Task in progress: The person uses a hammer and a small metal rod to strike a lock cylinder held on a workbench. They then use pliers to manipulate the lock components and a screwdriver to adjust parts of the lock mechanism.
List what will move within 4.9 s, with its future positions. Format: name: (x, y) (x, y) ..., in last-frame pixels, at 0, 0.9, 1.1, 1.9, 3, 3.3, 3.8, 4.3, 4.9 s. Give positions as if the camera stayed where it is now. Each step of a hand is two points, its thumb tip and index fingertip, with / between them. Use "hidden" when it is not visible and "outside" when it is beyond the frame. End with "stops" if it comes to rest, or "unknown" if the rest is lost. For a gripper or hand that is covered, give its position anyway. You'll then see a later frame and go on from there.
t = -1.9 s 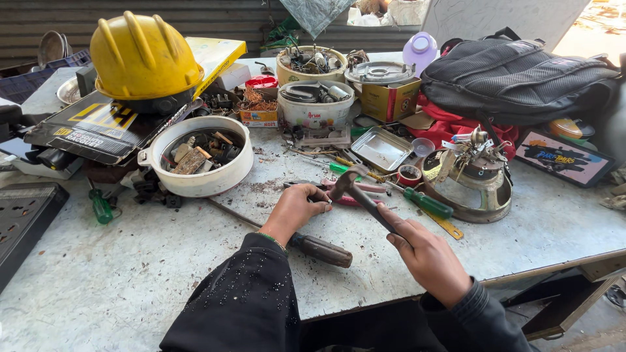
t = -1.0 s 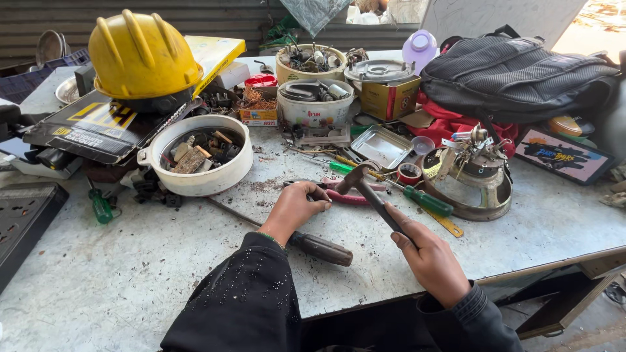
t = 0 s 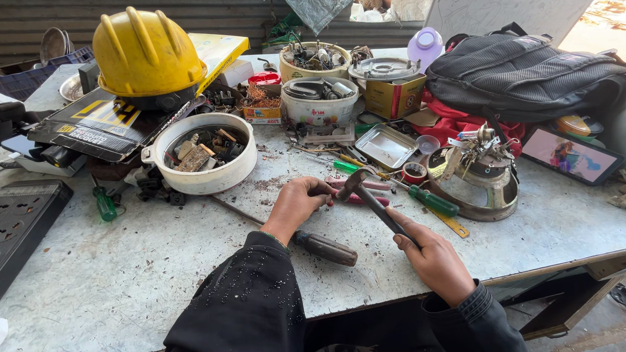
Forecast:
left hand: (330, 199)/(335, 191) (328, 200)/(334, 192) (328, 201)/(334, 192) (328, 199)/(333, 193) (332, 199)/(335, 187) (333, 201)/(330, 187) (332, 201)/(325, 181) (332, 201)/(325, 180) (332, 202)/(333, 184)

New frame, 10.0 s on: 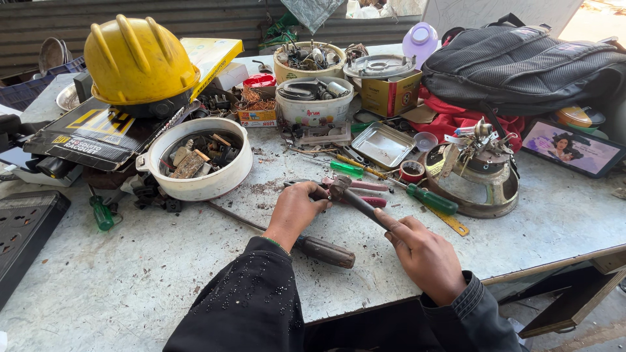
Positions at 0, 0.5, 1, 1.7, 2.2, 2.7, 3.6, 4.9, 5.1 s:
left hand: (330, 206)/(325, 197) (331, 206)/(326, 198) (329, 204)/(324, 198) (329, 203)/(323, 197) (329, 202)/(324, 199) (312, 194)/(310, 190) (294, 174)/(293, 160) (322, 209)/(320, 201) (316, 200)/(314, 196)

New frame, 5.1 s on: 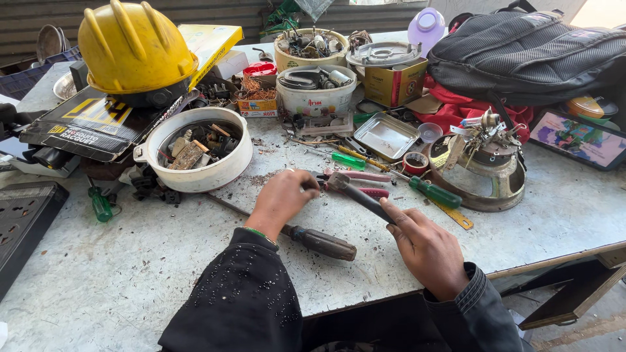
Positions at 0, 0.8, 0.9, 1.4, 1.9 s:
hammer with dark handle: (369, 202) (363, 224) stops
small red and metal lock part: (323, 192) (314, 173) (314, 173) (316, 172) hidden
left hand: (318, 193)/(315, 189) (305, 168)/(317, 165) (305, 167)/(317, 165) (310, 168)/(319, 167) (306, 170)/(306, 166)
right hand: (390, 231)/(384, 199) (383, 241)/(374, 214) (385, 241)/(375, 214) (380, 240)/(378, 213) (380, 245)/(375, 214)

